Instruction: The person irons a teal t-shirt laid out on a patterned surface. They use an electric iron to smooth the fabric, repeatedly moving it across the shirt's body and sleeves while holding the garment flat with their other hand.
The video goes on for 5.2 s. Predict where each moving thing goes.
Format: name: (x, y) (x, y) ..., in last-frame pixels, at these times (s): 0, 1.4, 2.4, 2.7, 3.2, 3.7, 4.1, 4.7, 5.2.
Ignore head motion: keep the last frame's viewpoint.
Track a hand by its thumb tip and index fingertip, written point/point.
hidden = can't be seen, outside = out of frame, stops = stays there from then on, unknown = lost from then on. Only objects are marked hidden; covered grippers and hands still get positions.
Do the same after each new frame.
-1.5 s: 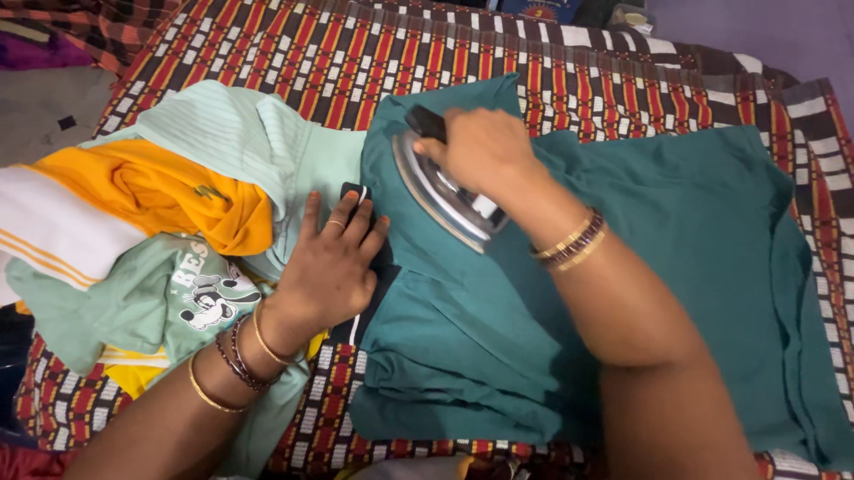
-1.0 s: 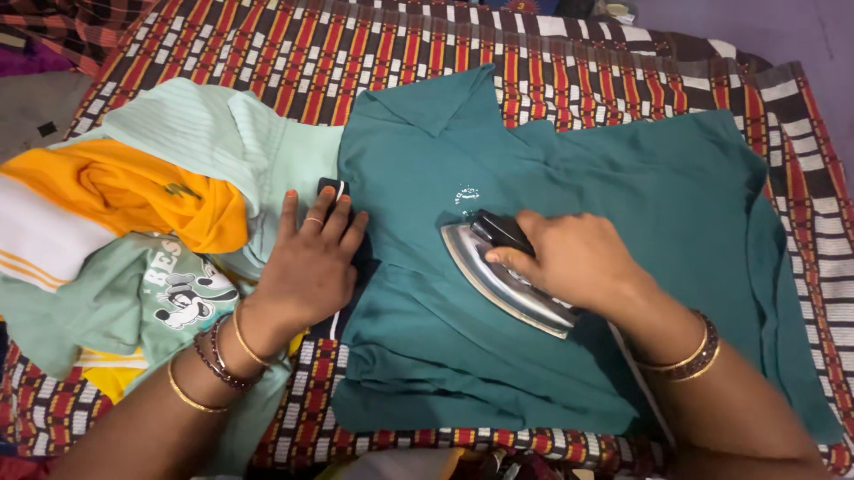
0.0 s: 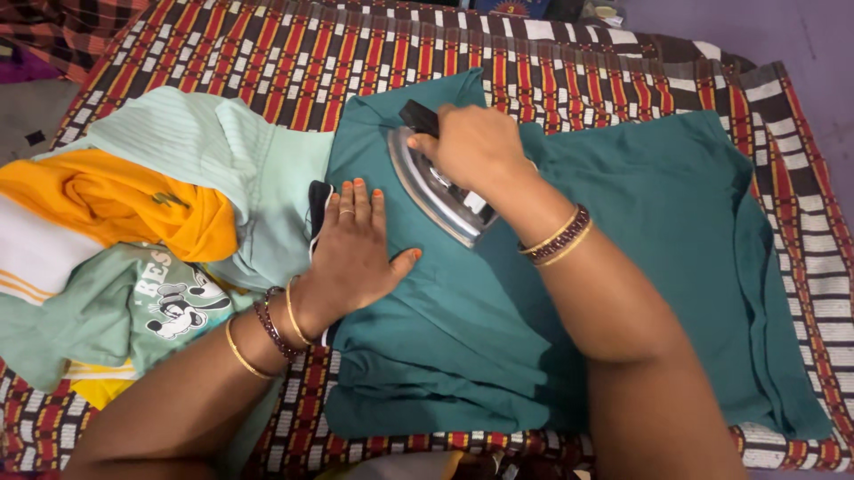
silver iron with black handle: (443, 179) (491, 178) (567, 254) (562, 193) (572, 195) (602, 286) (620, 230) (627, 224) (653, 303)
left hand: (415, 252)/(373, 191) (440, 222)/(423, 170) (464, 243)/(452, 179) (465, 247)/(455, 181) (461, 243)/(448, 198) (463, 264)/(471, 213) (466, 260)/(467, 204) (465, 256)/(467, 211) (466, 252)/(470, 201)
right hand: (410, 143)/(450, 133) (464, 134)/(505, 131) (559, 216)/(606, 221) (547, 148)/(591, 154) (558, 153)/(599, 162) (596, 254)/(645, 264) (613, 187)/(657, 200) (622, 183)/(661, 196) (654, 265)/(705, 282)

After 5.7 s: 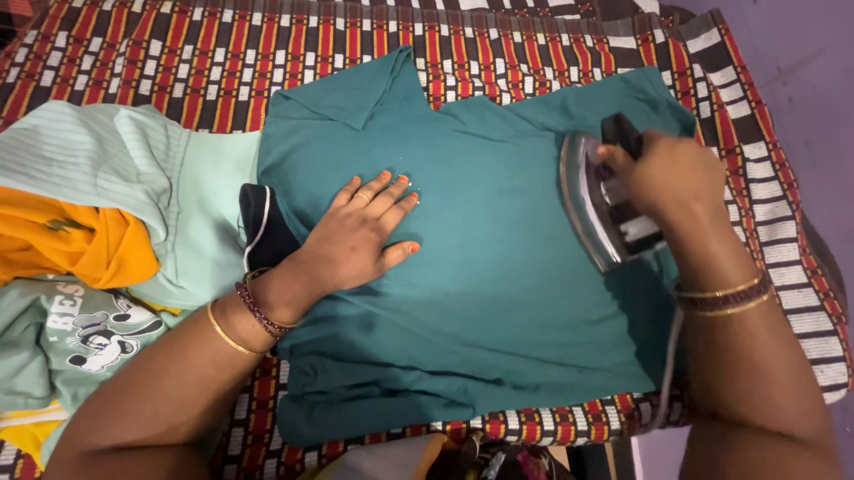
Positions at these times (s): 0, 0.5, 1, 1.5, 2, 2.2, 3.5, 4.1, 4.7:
silver iron with black handle: (608, 195) (612, 184) (640, 277) (635, 154) (651, 203) (666, 250) (715, 207) (646, 204) (608, 242)
teal t-shirt: (486, 253) (486, 253) (486, 253) (486, 253) (486, 253) (486, 253) (486, 253) (486, 253) (456, 257)
left hand: (413, 249)/(413, 197) (414, 249)/(406, 189) (423, 266)/(410, 197) (429, 290)/(439, 224) (429, 289)/(435, 219) (429, 288)/(435, 217) (406, 272)/(420, 228) (281, 242)/(258, 179) (192, 204)/(194, 202)
right hand: (602, 153)/(647, 162) (607, 144)/(651, 150) (639, 235)/(686, 244) (636, 110)/(676, 122) (652, 158)/(691, 170) (667, 205)/(714, 223) (712, 164)/(758, 180) (655, 181)/(695, 196) (633, 235)/(668, 249)

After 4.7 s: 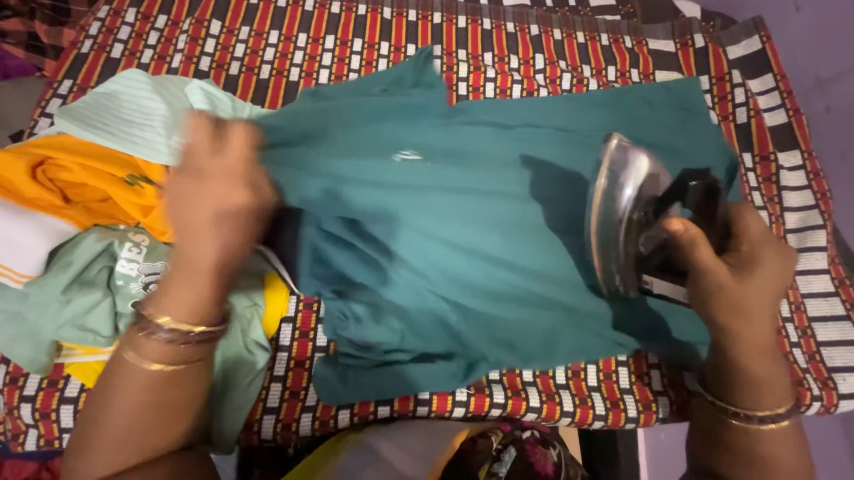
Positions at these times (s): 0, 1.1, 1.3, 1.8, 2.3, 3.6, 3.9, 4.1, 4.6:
silver iron with black handle: (647, 224) outside outside (799, 174) stops
teal t-shirt: (491, 227) (400, 208) (414, 199) (403, 209) (390, 220) outside (479, 36) (465, 157) (447, 196)
left hand: (240, 158)/(242, 157) (445, 319)/(473, 273) (452, 296)/(457, 285) (438, 306)/(467, 264) (317, 290)/(323, 258) (213, 1)/outside unknown
right hand: (671, 225)/(707, 242) outside (837, 172)/outside (721, 256)/(752, 260) (634, 293)/(636, 241) (756, 13)/outside (782, 71)/(804, 33) (703, 215)/(715, 169) (646, 273)/(662, 235)

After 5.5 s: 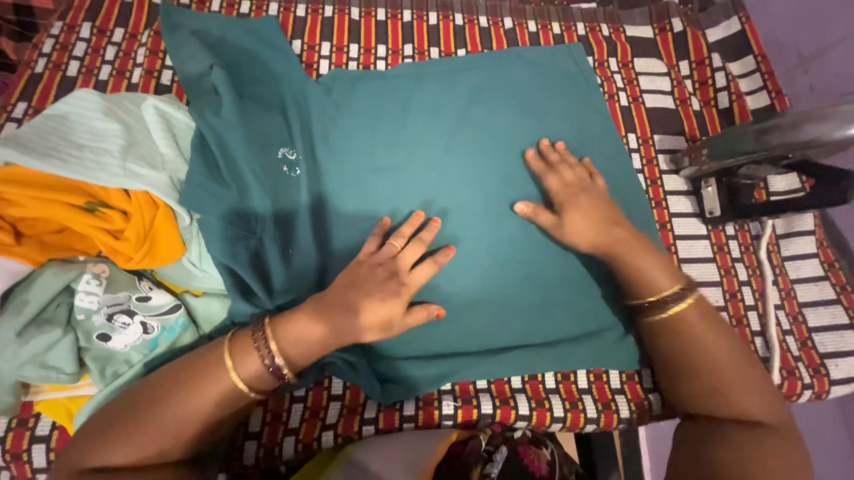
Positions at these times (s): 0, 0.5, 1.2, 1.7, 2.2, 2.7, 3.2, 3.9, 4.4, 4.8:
silver iron with black handle: (766, 168) (766, 168) (766, 168) (748, 147) (748, 132) (561, 231) (552, 235) (546, 82) (572, 132) (606, 220)
right hand: (522, 205)/(537, 148) (620, 216)/(649, 228) (746, 223)/(776, 192) (706, 171)/(751, 153) (760, 127)/(784, 117) (559, 201)/(575, 204) (568, 221)/(579, 165) (550, 49)/(569, 0) (583, 109)/(602, 53) (628, 202)/(652, 145)

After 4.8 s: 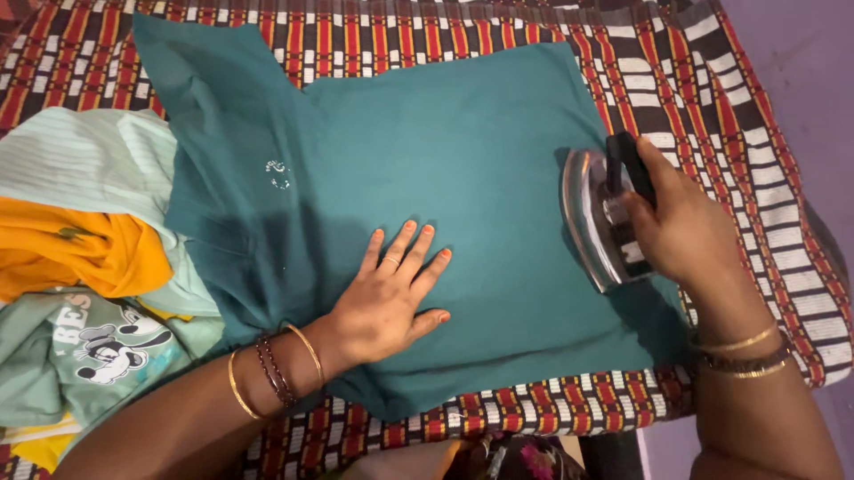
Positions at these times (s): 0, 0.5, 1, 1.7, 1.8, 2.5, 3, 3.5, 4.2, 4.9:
silver iron with black handle: (607, 216) (603, 141) (629, 214) (581, 79) (576, 69) (588, 117) (583, 163) (555, 73) (590, 158) (556, 114)
right hand: (628, 197)/(649, 139) (617, 117)/(637, 64) (644, 195)/(669, 138) (585, 47)/(595, 4) (580, 35)/(593, 1) (596, 100)/(610, 36) (586, 141)/(587, 89) (552, 24)/outside (598, 124)/(617, 75) (556, 75)/(576, 28)

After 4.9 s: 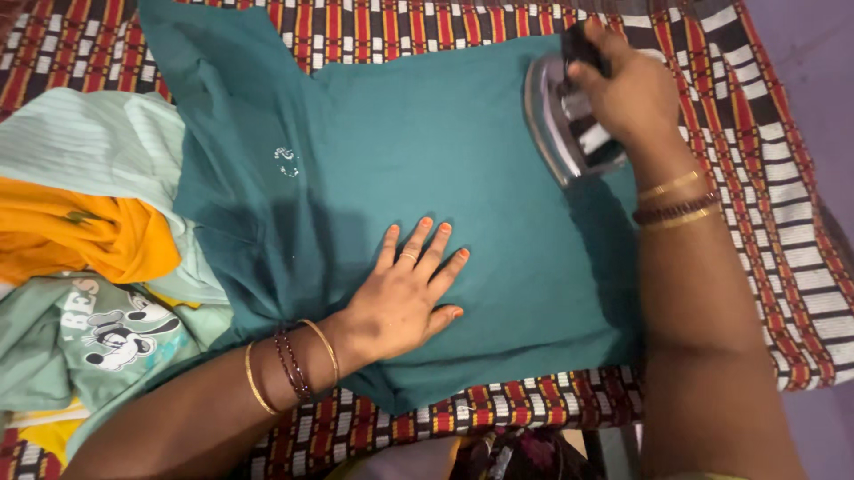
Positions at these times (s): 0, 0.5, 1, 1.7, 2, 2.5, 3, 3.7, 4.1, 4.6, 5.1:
silver iron with black handle: (571, 112) (546, 118) (537, 100) (603, 130) (605, 214) (502, 150) (465, 72) (490, 203) (401, 125) (448, 68) (529, 193)
left hand: (458, 313)/(460, 252) (460, 316)/(465, 252) (461, 314)/(467, 252) (459, 316)/(461, 250) (457, 315)/(458, 251) (460, 325)/(466, 256) (457, 348)/(475, 283) (461, 340)/(474, 277) (462, 345)/(476, 280) (458, 345)/(459, 263) (460, 340)/(449, 255)
right hand: (574, 72)/(595, 25) (544, 80)/(557, 29) (539, 62)/(551, 7) (617, 95)/(639, 43) (616, 199)/(616, 141) (500, 132)/(489, 80) (452, 33)/outside (491, 204)/(464, 150) (394, 102)/(373, 38) (445, 34)/outside (532, 171)/(537, 107)

